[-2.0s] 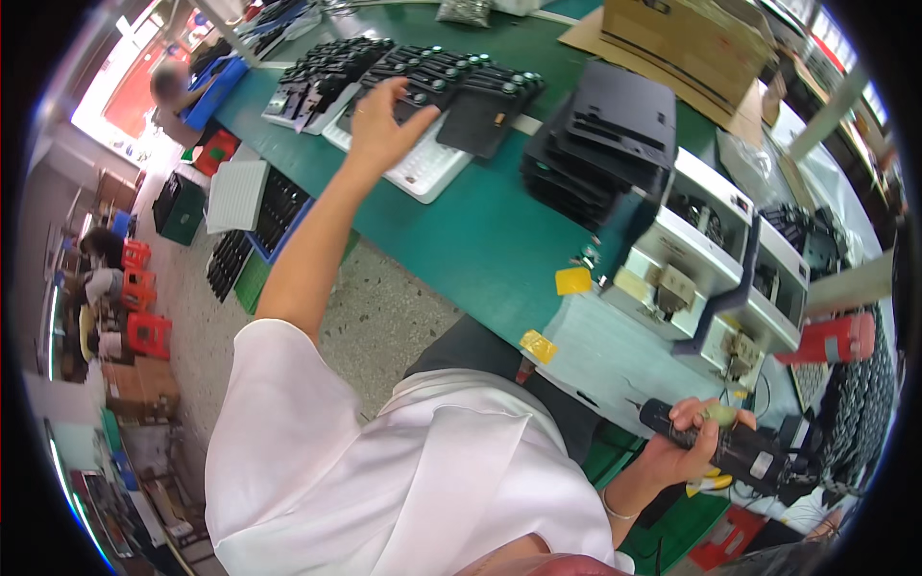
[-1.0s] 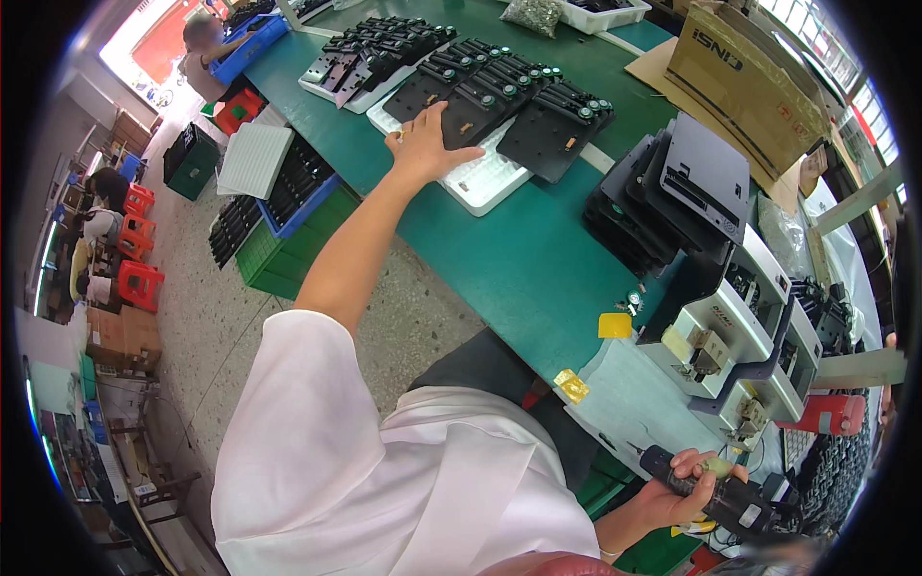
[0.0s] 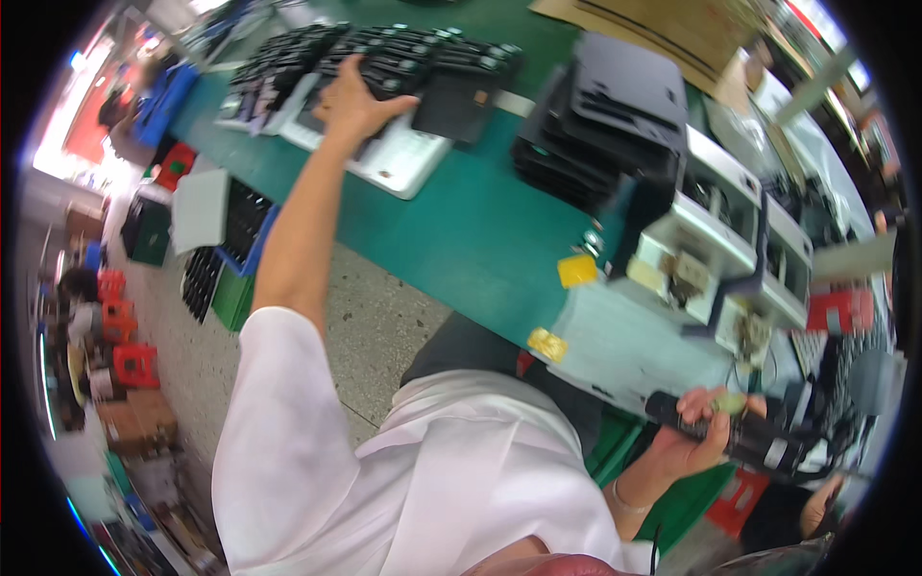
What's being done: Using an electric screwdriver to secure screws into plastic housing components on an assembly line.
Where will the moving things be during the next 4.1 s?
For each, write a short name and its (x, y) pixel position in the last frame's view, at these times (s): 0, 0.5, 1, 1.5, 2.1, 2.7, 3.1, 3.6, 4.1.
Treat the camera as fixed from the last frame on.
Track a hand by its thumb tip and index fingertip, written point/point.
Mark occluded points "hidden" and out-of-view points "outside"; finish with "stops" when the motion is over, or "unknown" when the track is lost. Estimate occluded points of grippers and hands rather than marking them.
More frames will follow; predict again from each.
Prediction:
black electric screwdriver: (735, 433) (788, 388) (784, 347) (783, 334) (779, 290) (733, 402) (729, 402) (714, 411) (728, 399)
black plastic housing plate: (382, 89) (367, 87) (555, 330) (584, 341) (598, 336) (601, 332) (603, 333) (602, 335) (599, 348)
left hand: (410, 102)/(353, 57) (411, 108)/(362, 37) (544, 386)/(596, 311) (582, 403)/(642, 353) (597, 399)/(651, 342) (592, 385)/(618, 384) (593, 380)/(618, 384) (591, 382)/(613, 383) (420, 339)/(418, 335)
right hand: (723, 410)/(757, 386) (800, 361)/(838, 334) (775, 306)/(816, 284) (773, 297)/(805, 269) (782, 275)/(809, 215) (724, 393)/(770, 349) (714, 393)/(755, 349) (682, 373)/(728, 370) (690, 361)/(760, 331)

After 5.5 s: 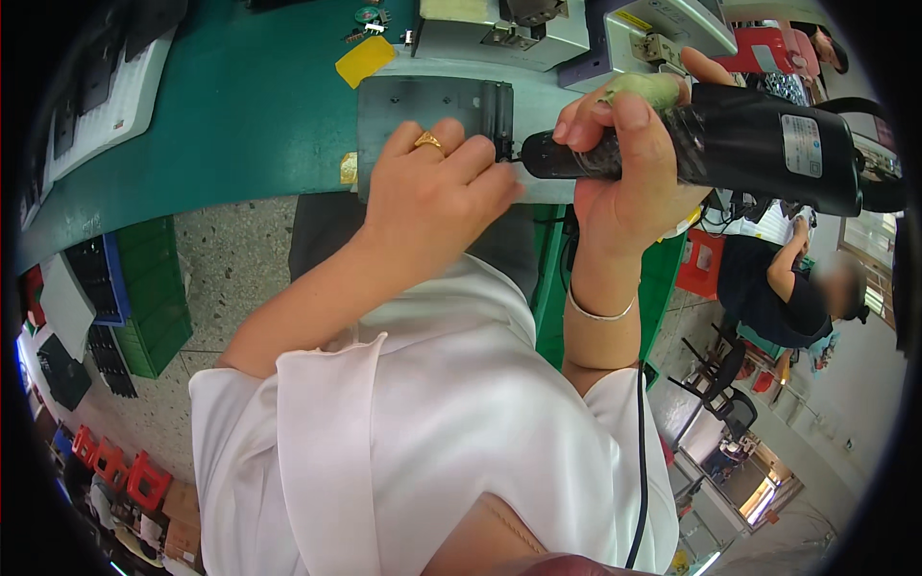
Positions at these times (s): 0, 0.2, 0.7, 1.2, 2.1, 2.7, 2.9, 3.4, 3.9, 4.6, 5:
black electric screwdriver: (699, 141) (697, 156) (663, 184) (772, 110) outside (711, 210) (707, 213) (689, 210) (684, 212) (678, 218) (668, 217)
black plastic housing plate: (435, 135) (440, 133) (427, 116) (438, 114) (443, 118) (447, 122) (448, 123) (446, 121) (442, 120) stops
left hand: (506, 191)/(506, 175) (494, 196)/(501, 184) (458, 203)/(500, 178) (482, 199)/(515, 169) (478, 211)/(512, 164) (474, 205)/(513, 172) stops
right hand: (632, 100)/(691, 48) (625, 105)/(689, 56) (566, 143)/(653, 104) (769, 53)/(813, 44) unknown

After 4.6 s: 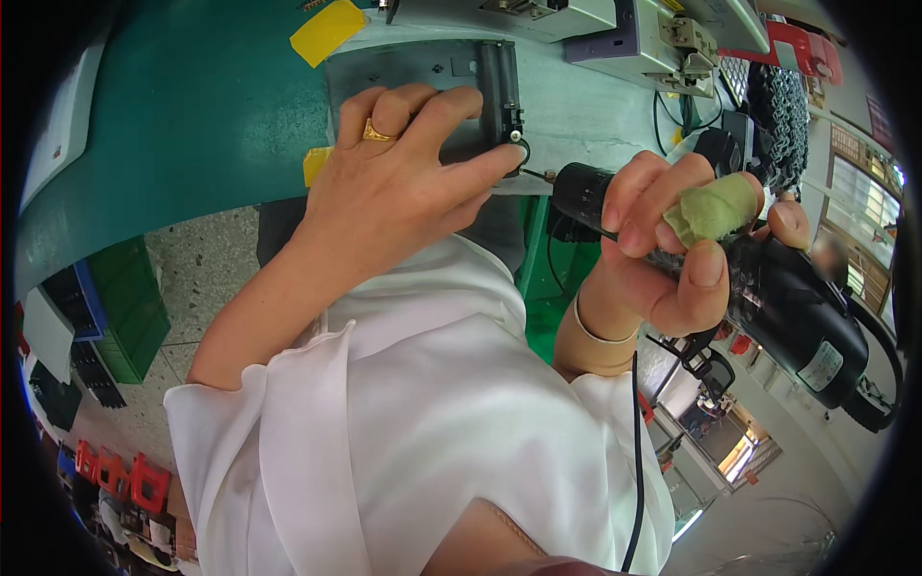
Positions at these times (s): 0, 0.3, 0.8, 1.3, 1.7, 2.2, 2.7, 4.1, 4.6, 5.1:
black electric screwdriver: (720, 268) (713, 269) (783, 250) (826, 204) (836, 179) (808, 231) (696, 240) (826, 218) (830, 202) (831, 199)
black plastic housing plate: (426, 109) (426, 109) (417, 113) (405, 113) (406, 113) (424, 112) (424, 111) (413, 118) stops
left hand: (460, 189)/(510, 160) (462, 190)/(508, 158) (458, 193)/(507, 161) (455, 194)/(500, 161) (454, 198)/(504, 162) (412, 209)/(430, 168) (414, 205)/(435, 175) (425, 188)/(424, 173) stops
right hand: (722, 270)/(789, 204) (687, 255)/(770, 221) (792, 231)/(820, 202) (832, 152)/(861, 166) (828, 118)/(854, 124) (831, 222)/(841, 187) (634, 193)/(723, 126) (843, 192)/(865, 195) (830, 149)/(861, 164) (833, 151)/(865, 163)

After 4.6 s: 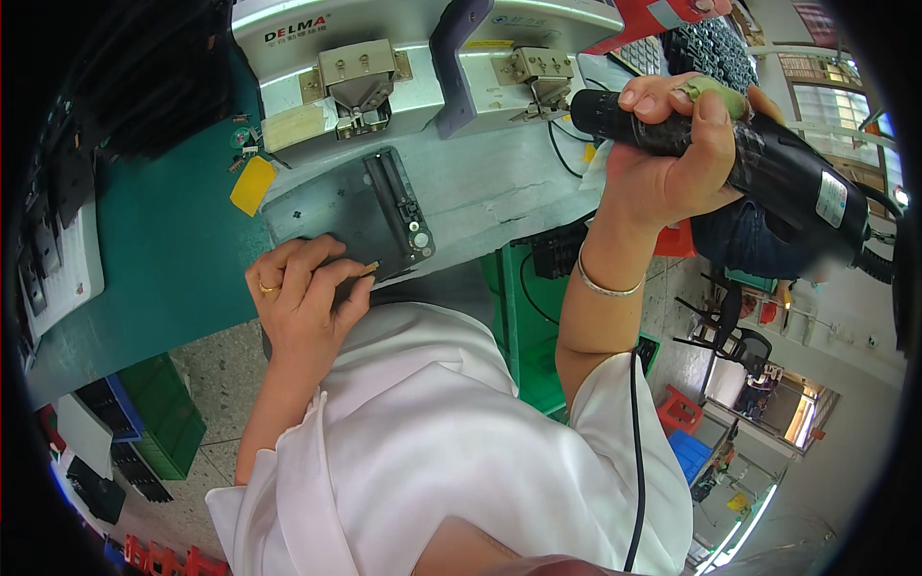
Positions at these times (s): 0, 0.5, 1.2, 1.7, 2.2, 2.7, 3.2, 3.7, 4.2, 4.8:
black electric screwdriver: (732, 153) (733, 148) (730, 90) (473, 329) (435, 325) (437, 345) (637, 282) (609, 222) (605, 197) (599, 208)
black plastic housing plate: (350, 220) (349, 221) (350, 220) (348, 226) (345, 225) (343, 226) (297, 267) (201, 234) (193, 230) (193, 230)
left hand: (361, 283)/(352, 271) (361, 280)/(352, 272) (358, 294)/(349, 272) (368, 288)/(346, 256) (368, 289)/(346, 263) (360, 290)/(324, 231) (330, 340)/(269, 268) (254, 276)/(169, 256) unknown
right hand: (703, 95)/(759, 84) (708, 95)/(762, 81) (693, 38)/(699, 21) (399, 339)/(502, 176) (367, 323)/(460, 197) (348, 322)/(417, 267) (617, 267)/(658, 210) (588, 204)/(619, 156) (581, 173)/(612, 131) (572, 181)/(601, 143)

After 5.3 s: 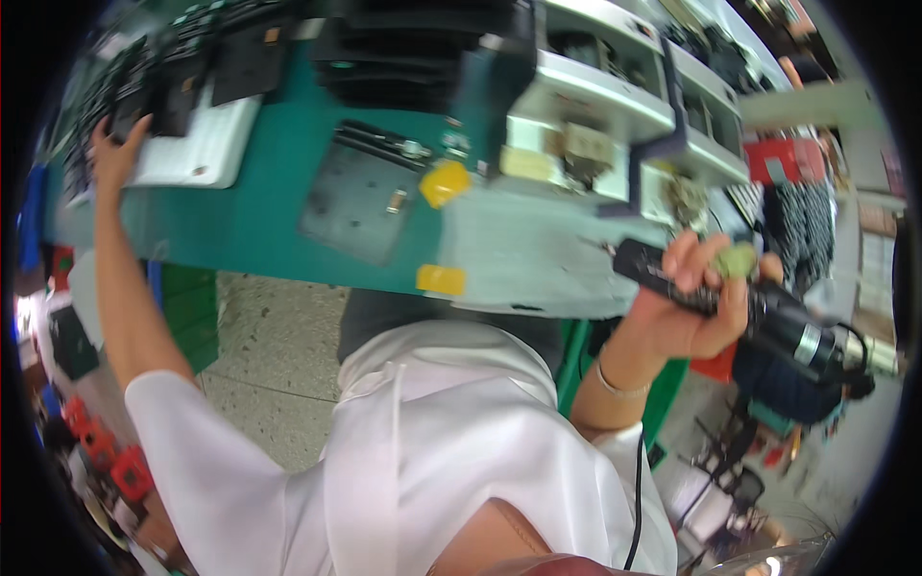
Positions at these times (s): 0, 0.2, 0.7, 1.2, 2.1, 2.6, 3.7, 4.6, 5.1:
black electric screwdriver: (732, 302) (730, 273) (741, 242) (724, 165) (699, 318) (684, 323) (747, 237) (726, 340) (691, 353)
black plastic housing plate: (127, 115) (120, 113) (364, 259) (519, 265) (507, 255) stops
left hand: (146, 121)/(104, 123) (135, 129)/(103, 119) (376, 325)/(298, 207) (488, 315)/(524, 234) (528, 317)/(561, 298) (526, 310)/(557, 299) (550, 304)/(558, 298) (546, 295)/(561, 297) (544, 293)/(561, 295)
right hand: (740, 290)/(770, 254) (747, 258)/(790, 223) (731, 204)/(774, 177) (679, 93)/(713, 59) (682, 301)/(719, 251) (651, 296)/(700, 273) (726, 186)/(770, 157) (727, 334)/(774, 284) (671, 341)/(722, 299)

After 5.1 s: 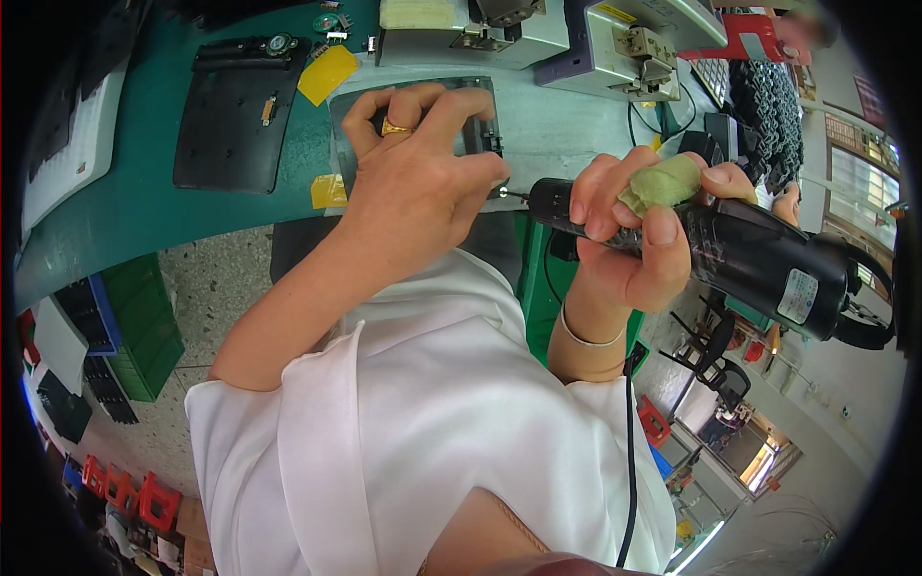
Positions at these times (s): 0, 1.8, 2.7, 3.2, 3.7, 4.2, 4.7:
black electric screwdriver: (699, 240) (792, 186) (800, 175) (813, 158) (715, 215) (641, 212) (631, 235)
right hand: (671, 222)/(727, 164) (805, 145)/(836, 149) (792, 132)/(828, 127) (796, 108)/(778, 96) (728, 214)/(782, 148) (573, 198)/(656, 105) (496, 205)/(594, 157)

